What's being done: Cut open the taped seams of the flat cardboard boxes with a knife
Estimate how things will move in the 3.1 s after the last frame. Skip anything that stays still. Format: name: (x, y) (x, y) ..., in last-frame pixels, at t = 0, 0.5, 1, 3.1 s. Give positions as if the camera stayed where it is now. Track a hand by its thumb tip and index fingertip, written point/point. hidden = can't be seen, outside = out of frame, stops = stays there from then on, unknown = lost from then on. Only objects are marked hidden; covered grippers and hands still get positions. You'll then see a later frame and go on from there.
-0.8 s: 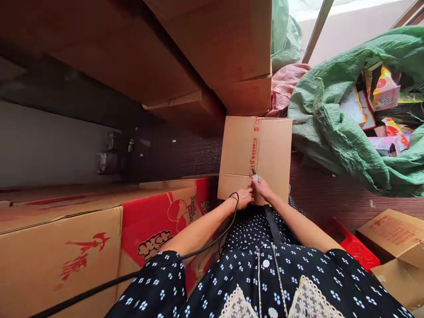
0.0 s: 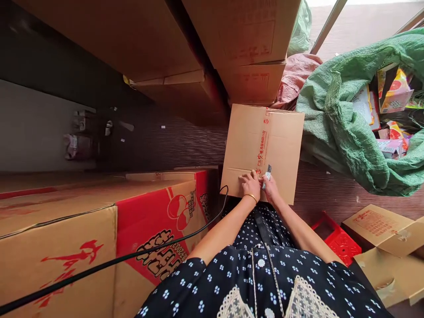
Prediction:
small utility knife: (268, 174) (275, 170) (275, 169) (265, 118)
left hand: (253, 182)/(252, 171) (252, 184)/(253, 187) (247, 181)/(246, 183) (253, 106)/(255, 111)
right hand: (261, 174)/(263, 177) (269, 169)/(271, 174) (270, 169)/(272, 174) (262, 125)/(263, 126)

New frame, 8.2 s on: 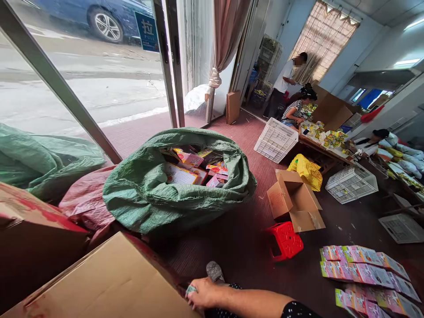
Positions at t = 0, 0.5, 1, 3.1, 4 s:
taped brown cardboard box: (106, 287) hidden hidden outside outside
small utility knife: (191, 290) (195, 282) (200, 273) outside outside

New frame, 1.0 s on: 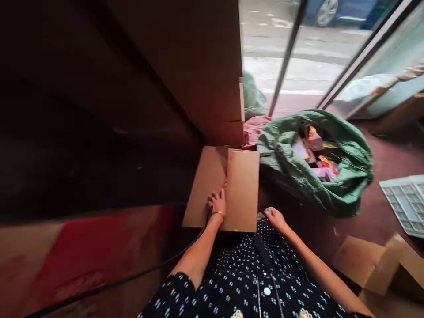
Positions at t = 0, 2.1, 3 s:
small utility knife: (268, 210) (222, 150) (224, 172)
right hand: (265, 211)/(262, 216) (214, 154)/(216, 157) (223, 174)/(224, 176)

